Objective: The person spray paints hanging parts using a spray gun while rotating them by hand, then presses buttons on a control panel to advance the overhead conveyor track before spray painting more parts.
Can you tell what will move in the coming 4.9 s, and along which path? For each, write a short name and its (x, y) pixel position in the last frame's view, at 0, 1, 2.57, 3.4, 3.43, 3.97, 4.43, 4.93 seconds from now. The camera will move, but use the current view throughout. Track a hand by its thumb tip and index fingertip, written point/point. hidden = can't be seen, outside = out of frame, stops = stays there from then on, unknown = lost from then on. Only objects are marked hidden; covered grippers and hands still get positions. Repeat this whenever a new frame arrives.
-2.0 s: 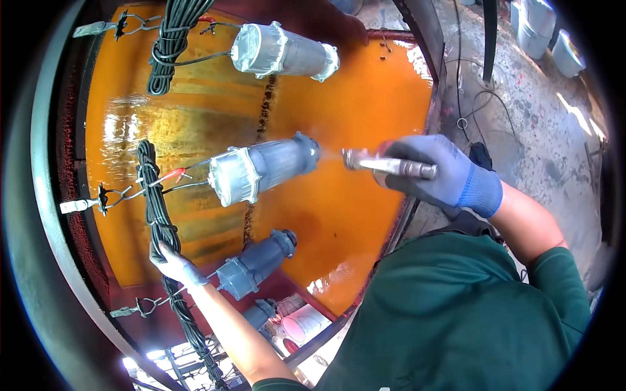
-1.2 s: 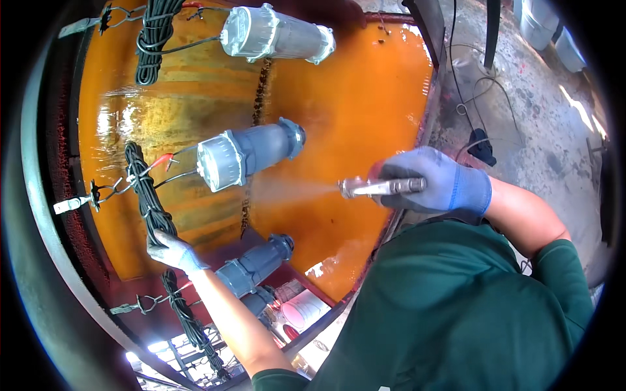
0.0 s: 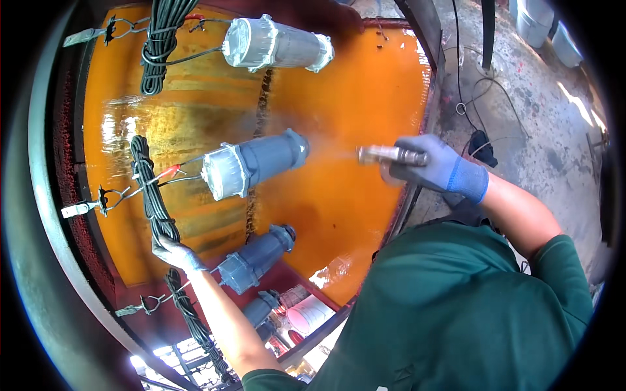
metal spray gun: (391, 155) (382, 188) (399, 175) (373, 165) (374, 153) (374, 193) (380, 167) (382, 193)
cylindrical pump with bundled black power cord: (254, 163) (268, 188) (264, 181) (263, 176) (262, 176) (257, 183) (256, 185) (254, 181)
left hand: (157, 235)/(156, 234) (129, 177)/(119, 182) (133, 178)/(128, 181) (130, 187)/(129, 177) (128, 189)/(125, 181) (143, 162)/(133, 149) (153, 197)/(138, 182) (157, 219)/(144, 205)
right hand: (394, 173)/(399, 168) (386, 209)/(384, 192) (401, 194)/(407, 187) (374, 182)/(377, 173) (373, 180)/(377, 171) (382, 205)/(383, 196) (381, 189)/(386, 183) (386, 203)/(392, 194)

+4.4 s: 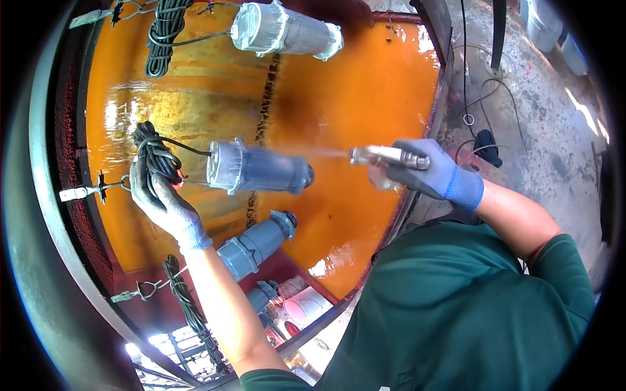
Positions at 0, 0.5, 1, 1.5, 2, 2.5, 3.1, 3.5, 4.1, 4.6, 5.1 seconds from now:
metal spray gun: (387, 156) (389, 183) (399, 159) (382, 171) (385, 148) (389, 171) (404, 162) (404, 162) (405, 163) (403, 177) (388, 155)
cylindrical pump with bundled black power cord: (259, 169) (257, 174) (253, 172) (255, 170) (258, 152) (264, 136) (264, 141) (264, 143) (272, 135) (286, 134) (283, 127)
left hand: (153, 177)/(139, 161) (156, 199)/(144, 186) (155, 226)/(143, 208) (157, 244)/(146, 229) (157, 243)/(149, 228) (157, 245)/(150, 230) (156, 250)/(150, 237) (154, 247)/(151, 234) (133, 223)/(127, 211) (138, 222)/(134, 204) (142, 209)/(138, 194)
right hand: (388, 179)/(393, 173) (392, 194)/(398, 185) (397, 178)/(399, 173) (384, 187)/(385, 175) (383, 166)/(383, 158) (392, 183)/(394, 176) (409, 170)/(413, 163) (407, 172)/(410, 163) (411, 172)/(411, 161) (408, 186)/(408, 178) (386, 176)/(384, 163)

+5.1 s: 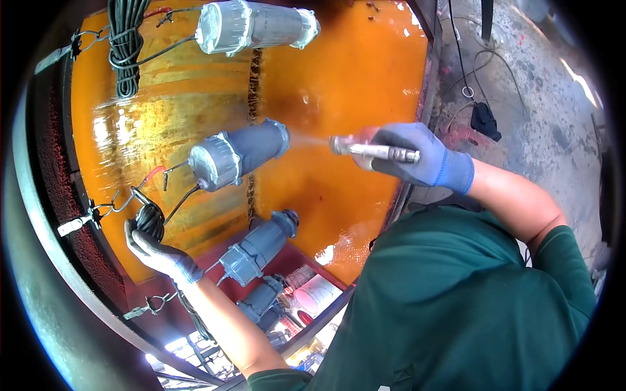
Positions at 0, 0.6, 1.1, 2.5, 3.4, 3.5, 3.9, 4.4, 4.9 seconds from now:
metal spray gun: (374, 151) (369, 159) (366, 156) (266, 141) (238, 126) (215, 96) (190, 117) (232, 109) (258, 115)
cylindrical pump with bundled black power cord: (239, 154) (235, 155) (189, 197) (195, 213) (191, 223) stops
left hand: (135, 235)/(130, 219) (138, 252)/(132, 233) (153, 265)/(144, 247) (179, 245)/(168, 243) (399, 268)/(402, 266) (396, 266)/(399, 263) (399, 257)/(400, 255) (309, 257)/(297, 254) (167, 260)/(169, 244)
right hand: (373, 174)/(371, 159) (375, 169)/(379, 162) (377, 174)/(370, 154) (283, 160)/(281, 136) (247, 137)/(242, 117) (230, 120)/(229, 103) (205, 139)/(206, 116) (253, 132)/(251, 112) (274, 136)/(274, 119)

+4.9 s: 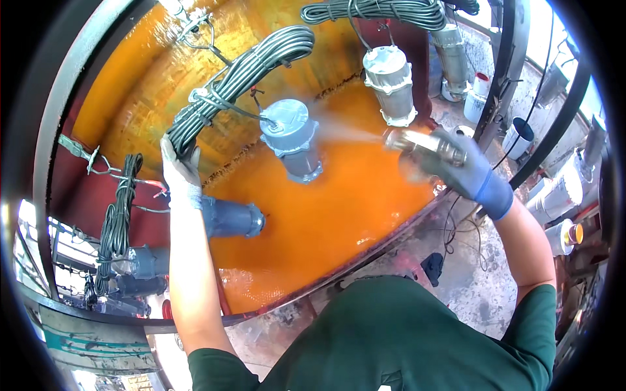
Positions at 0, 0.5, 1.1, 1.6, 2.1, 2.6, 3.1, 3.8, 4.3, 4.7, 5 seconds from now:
metal spray gun: (424, 146) (427, 105) (384, 120) (412, 130) (425, 123) (409, 106) (336, 115) (360, 39) (311, 48) (305, 61) (379, 66)
cylindrical pump with bundled black power cord: (292, 140) (280, 143) (280, 143) (280, 143) (293, 136) (284, 147) (282, 143) (292, 138) (298, 147) (301, 147) (299, 142)
left hand: (162, 141)/(173, 133) (271, 248)/(273, 254) (305, 323)/(306, 324) (263, 197)/(244, 174) (251, 122)/(229, 94) (193, 127)/(177, 122) (202, 125)/(183, 121) (186, 117)/(183, 99) (187, 111)/(187, 97) stops
right hand: (424, 161)/(423, 154) (430, 131)/(430, 121) (387, 136)/(401, 128) (420, 149)/(414, 135) (430, 140)/(424, 123) (415, 126)/(412, 116) (342, 135)/(356, 112) (366, 69)/(364, 51) (338, 73)/(324, 58) (333, 98)/(319, 74) (390, 108)/(382, 89)

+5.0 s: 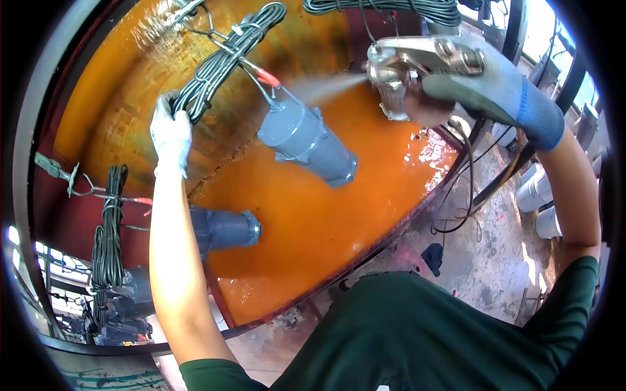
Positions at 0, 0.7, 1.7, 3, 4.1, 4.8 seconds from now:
metal spray gun: (419, 62) (433, 99) (422, 95) (446, 179) (445, 193) (417, 232)
cylindrical pump with bundled black power cord: (307, 143) (298, 152) (315, 140) (315, 148) (289, 161) (289, 161)
left hand: (177, 112)/(178, 94) (195, 109)/(188, 92) (222, 74)/(226, 68) (213, 84)/(213, 72) (318, 350)/(319, 352) (319, 318)/(318, 320)
right hand: (434, 107)/(416, 85) (437, 127)/(429, 110) (423, 123)/(418, 102) (438, 199)/(436, 190) (443, 217)/(444, 208) (421, 248)/(421, 230)

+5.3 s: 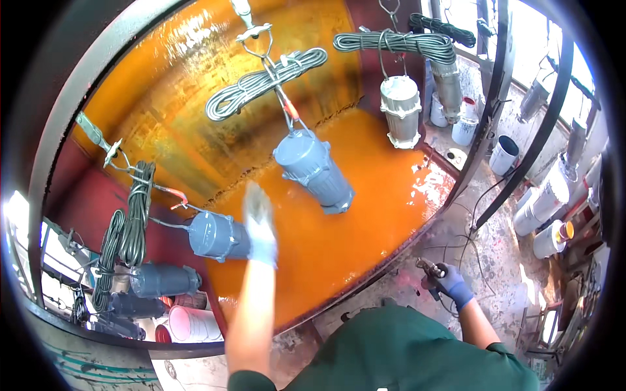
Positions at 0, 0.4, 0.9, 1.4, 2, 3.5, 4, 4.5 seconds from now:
metal spray gun: (430, 271) (430, 277) (453, 239) (438, 231) (418, 236) hidden hidden hidden
cylindrical pump with bundled black power cord: (313, 171) (320, 171) (331, 161) (320, 160) (319, 166) stops
left hand: (260, 202)/(248, 189) (194, 108)/(202, 104) (243, 128)/(233, 111) (285, 151)/(267, 120) (311, 350)/(310, 348) outside outside outside
right hand: (431, 278)/(432, 273) (426, 286)/(428, 278) (451, 252)/(449, 242) (444, 236)/(445, 230) (417, 246)/(420, 241) (400, 273)/(405, 255) (363, 267)/(366, 247) (361, 274)/(364, 257)

